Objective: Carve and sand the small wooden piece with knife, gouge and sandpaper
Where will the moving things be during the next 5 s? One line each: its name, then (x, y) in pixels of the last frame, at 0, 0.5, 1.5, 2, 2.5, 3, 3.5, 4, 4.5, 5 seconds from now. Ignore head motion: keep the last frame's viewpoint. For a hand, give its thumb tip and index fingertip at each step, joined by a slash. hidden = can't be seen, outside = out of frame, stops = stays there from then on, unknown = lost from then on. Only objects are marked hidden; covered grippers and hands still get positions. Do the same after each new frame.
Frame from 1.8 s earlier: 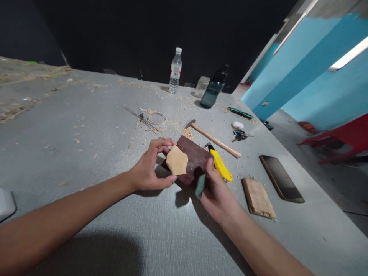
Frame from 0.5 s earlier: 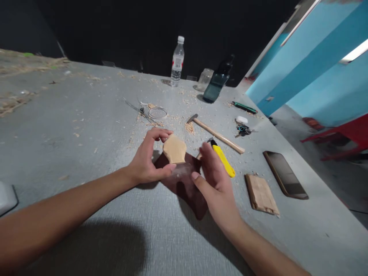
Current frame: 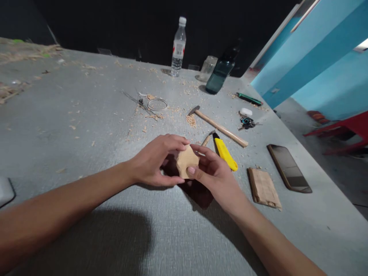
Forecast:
small carved wooden piece: (187, 161) (212, 143) (177, 168) (175, 171) (174, 169) (180, 161) (171, 172) (169, 171) (183, 155) (171, 172)
dark red sandpaper sheet: (194, 186) (187, 182) (177, 191) (177, 192) (177, 191) (178, 190) (174, 192) (176, 191) (178, 186) (176, 193)
left hand: (182, 181)/(187, 149) (180, 161)/(179, 155) (190, 254)/(195, 216) (188, 244)/(195, 222) (189, 245)/(194, 219) (188, 244)/(195, 219) (188, 244)/(195, 219) (187, 245)/(197, 221) (187, 243)/(196, 222) (188, 246)/(195, 221)
right hand: (188, 164)/(190, 147) (211, 148)/(219, 132) (182, 174)/(175, 158) (177, 175)/(173, 166) (176, 174)/(174, 165) (178, 171)/(177, 161) (173, 175)/(172, 164) (171, 174)/(170, 163) (180, 164)/(179, 155) (176, 175)/(171, 161)

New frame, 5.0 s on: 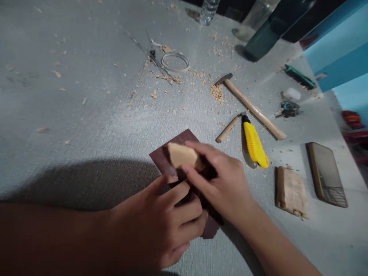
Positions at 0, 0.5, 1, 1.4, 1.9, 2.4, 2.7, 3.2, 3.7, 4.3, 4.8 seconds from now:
small carved wooden piece: (183, 156) (180, 158) (181, 155) (187, 151) (198, 146) (189, 153) (195, 150) (195, 149) (223, 134) (211, 144) (214, 151)
dark red sandpaper sheet: (182, 178) (181, 178) (181, 177) (181, 174) (186, 177) (181, 175) (182, 174) (183, 174) (196, 159) (193, 162) (190, 156)
left hand: (191, 241)/(203, 216) (190, 242)/(205, 215) (191, 242)/(206, 216) (192, 242)/(206, 217) (192, 241)/(212, 211) (192, 241)/(208, 212) (194, 243)/(209, 213) (193, 243)/(210, 213) (206, 232)/(219, 195) (181, 161)/(180, 139) (183, 168)/(168, 144)
right hand: (190, 160)/(187, 141) (190, 159)/(184, 139) (189, 157)/(183, 139) (188, 157)/(185, 137) (194, 155)/(197, 134) (194, 160)/(191, 146) (195, 156)/(194, 137) (194, 162)/(198, 135) (227, 145)/(231, 124) (212, 154)/(213, 144) (215, 160)/(219, 159)

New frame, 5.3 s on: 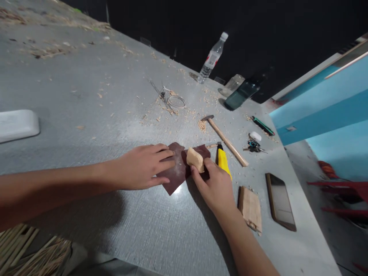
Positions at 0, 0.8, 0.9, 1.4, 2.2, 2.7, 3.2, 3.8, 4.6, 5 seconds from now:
small carved wooden piece: (195, 159) (182, 169) (200, 159) (188, 168) (194, 163) (194, 162) (185, 166) (184, 167) (177, 170) (183, 165)
dark red sandpaper sheet: (181, 164) (184, 160) (181, 165) (178, 167) (178, 169) (177, 169) (176, 170) (175, 170) (178, 167) (175, 170)
left hand: (168, 181)/(174, 163) (168, 182)/(175, 164) (168, 181)/(175, 164) (164, 178)/(173, 162) (160, 176)/(176, 168) (157, 175)/(177, 169) (156, 174)/(176, 169) (154, 173)/(168, 164) (156, 174)/(175, 155) (156, 174)/(176, 155)
right hand: (194, 167)/(199, 172) (187, 172)/(191, 176) (191, 169)/(195, 174) (187, 176)/(192, 181) (191, 169)/(194, 175) (192, 167)/(195, 174) (182, 172)/(185, 177) (180, 175)/(185, 180) (175, 179)/(180, 183) (177, 176)/(182, 180)

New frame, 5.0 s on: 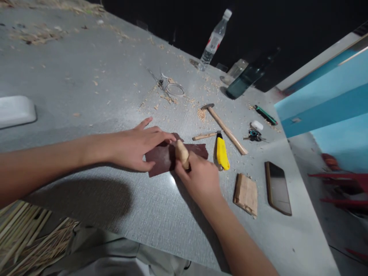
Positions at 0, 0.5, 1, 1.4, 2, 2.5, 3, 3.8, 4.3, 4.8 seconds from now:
small carved wooden piece: (182, 153) (182, 152) (168, 160) (182, 151) (181, 151) (176, 153) (168, 161) (170, 160) (182, 154) (176, 158)

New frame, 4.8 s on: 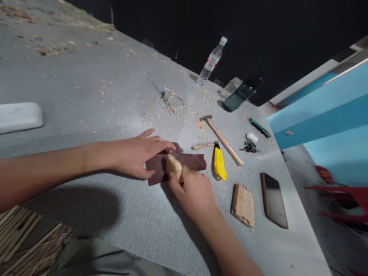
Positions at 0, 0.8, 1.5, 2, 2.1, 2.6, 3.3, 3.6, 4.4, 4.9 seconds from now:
small carved wooden piece: (174, 166) (163, 171) (182, 158) (173, 164) (179, 161) (179, 161) (175, 163) (168, 167) (178, 161) (167, 167)
right hand: (171, 175)/(175, 179) (168, 175)/(175, 177) (177, 169)/(182, 171) (174, 172)/(179, 175) (175, 171)/(181, 174) (173, 172)/(180, 175) (169, 174)/(176, 177) (167, 176)/(174, 178) (173, 172)/(179, 177) (170, 174)/(176, 178)

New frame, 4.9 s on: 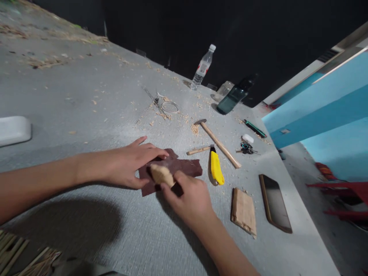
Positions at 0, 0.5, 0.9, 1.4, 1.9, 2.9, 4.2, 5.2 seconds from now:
small carved wooden piece: (162, 175) (160, 177) (174, 167) (174, 169) (163, 177) (163, 176) (171, 171) (193, 162)
dark red sandpaper sheet: (171, 168) (170, 169) (166, 173) (168, 173) (171, 170) (171, 170) (160, 169) (163, 171)
right hand: (165, 182)/(172, 185) (168, 181)/(175, 185) (169, 180)/(176, 185) (169, 182)/(176, 188) (166, 185)/(173, 191) (169, 180)/(175, 187) (174, 178)/(181, 187) (187, 171)/(193, 181)

